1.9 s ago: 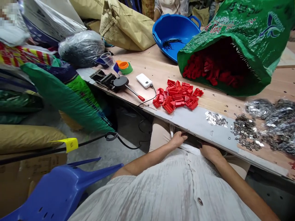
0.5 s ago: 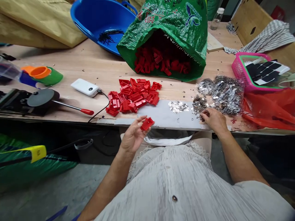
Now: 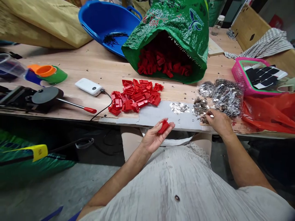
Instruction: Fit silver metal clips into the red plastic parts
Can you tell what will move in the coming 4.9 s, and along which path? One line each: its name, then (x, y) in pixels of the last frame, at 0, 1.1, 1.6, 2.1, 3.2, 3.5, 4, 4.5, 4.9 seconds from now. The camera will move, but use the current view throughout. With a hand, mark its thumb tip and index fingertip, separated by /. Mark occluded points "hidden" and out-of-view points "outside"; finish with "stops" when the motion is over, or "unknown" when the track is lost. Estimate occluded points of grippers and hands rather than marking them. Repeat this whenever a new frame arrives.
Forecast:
red plastic part: (164, 127) (172, 130) (173, 131) (175, 132) (175, 131) (173, 131) (170, 129) (167, 127) (169, 125)
left hand: (162, 124)/(167, 119) (171, 131)/(174, 124) (171, 131)/(174, 125) (175, 133)/(177, 126) (176, 136)/(176, 128) (173, 133)/(174, 127) (167, 130)/(170, 121) (169, 128)/(168, 120) (170, 125)/(170, 118)
right hand: (208, 116)/(208, 115) (179, 128)/(175, 129) (180, 129)/(176, 128) (180, 129)/(181, 127) (178, 132)/(178, 127) (178, 134)/(178, 127) (192, 112)/(191, 112) (189, 113)/(187, 112) (180, 127)/(178, 126)

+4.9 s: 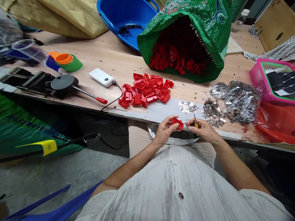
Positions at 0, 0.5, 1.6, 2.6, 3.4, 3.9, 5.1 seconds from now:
red plastic part: (177, 124) (179, 124) (181, 124) (173, 116) (172, 118) (175, 125) hidden
left hand: (179, 124)/(179, 117) (180, 123)/(181, 114) (182, 126)/(183, 118) (175, 121)/(178, 114) (177, 122)/(176, 115) (173, 119)/(172, 124) (169, 130)/(168, 129)
right hand: (188, 127)/(186, 125) (189, 125)/(185, 125) (188, 130)/(185, 123) (182, 121)/(178, 119) (185, 123)/(181, 119) (181, 129)/(175, 120) (203, 112)/(203, 113)

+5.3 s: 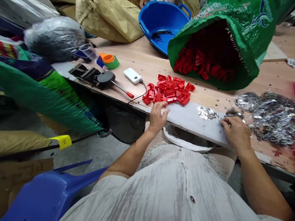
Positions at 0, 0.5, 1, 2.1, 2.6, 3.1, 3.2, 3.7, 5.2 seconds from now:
red plastic part: (164, 102) (165, 105) (191, 126) (198, 133) stops
silver metal clip: hidden hidden (209, 126) (203, 133) (204, 134) (205, 130) hidden hidden hidden
left hand: (170, 111)/(168, 104) (171, 108)/(165, 104) (193, 123)/(192, 119) (195, 136)/(201, 130) (196, 136)/(202, 132) (198, 136)/(201, 130) stops
right hand: (222, 121)/(222, 122) (214, 126)/(213, 126) (211, 130)/(211, 129) (206, 135)/(201, 133) (206, 136)/(200, 135) (208, 134)/(205, 132) (209, 133)/(207, 133) (206, 134)/(206, 135) (205, 133)/(207, 136)

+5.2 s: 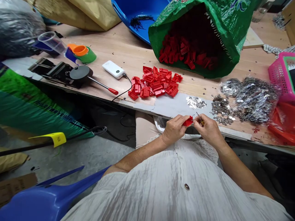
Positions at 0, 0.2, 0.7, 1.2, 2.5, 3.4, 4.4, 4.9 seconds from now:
red plastic part: (188, 122) (188, 122) (189, 124) (185, 116) (179, 111) (178, 113) (184, 119) (178, 121)
left hand: (188, 123)/(190, 118) (190, 124)/(190, 118) (193, 127)/(192, 121) (187, 121)/(189, 113) (179, 115)/(185, 107) (181, 117)/(186, 109) (183, 114)/(184, 117) (182, 122)/(179, 118)
right hand: (194, 122)/(196, 124) (193, 122)/(196, 124) (193, 122)/(196, 122) (189, 117)/(191, 117) (183, 116)/(178, 115) (184, 117)/(181, 117) (185, 122)/(184, 116) (210, 117)/(209, 114)

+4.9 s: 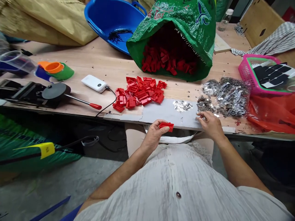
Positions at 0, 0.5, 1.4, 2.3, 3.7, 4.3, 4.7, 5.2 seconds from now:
red plastic part: (166, 127) (168, 127) (170, 122) (171, 122) (169, 118) (170, 124) (170, 127) (161, 133)
left hand: (170, 128)/(167, 124) (173, 131)/(168, 125) (171, 121)/(170, 111) (174, 125)/(173, 115) (174, 123)/(174, 117) (167, 118)/(169, 121) (167, 121)/(169, 124) (165, 131)/(160, 131)
right hand: (197, 118)/(196, 116) (191, 109)/(190, 110) (183, 119)/(178, 119) (181, 125)/(177, 119) (177, 122)/(174, 122) (176, 127)/(170, 120) (175, 124)/(171, 124) (168, 113)/(166, 109)

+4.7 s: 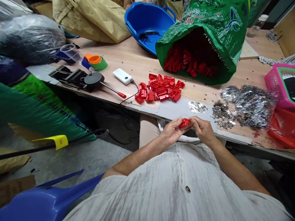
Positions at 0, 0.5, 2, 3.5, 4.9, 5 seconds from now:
red plastic part: (185, 123) (173, 128) hidden hidden hidden hidden
red plastic part: hidden hidden (188, 121) (189, 125) (190, 125) (191, 126)
left hand: (183, 117)/(184, 120) (177, 127)/(172, 126) (187, 122)/(187, 116) (192, 129)/(193, 122) (194, 130)/(194, 122) (193, 130)/(195, 123)
right hand: (190, 121)/(185, 121) (184, 110)/(182, 106) (217, 119)/(217, 119) (196, 125)/(192, 125) (196, 125)/(197, 124) (196, 126)/(198, 125)

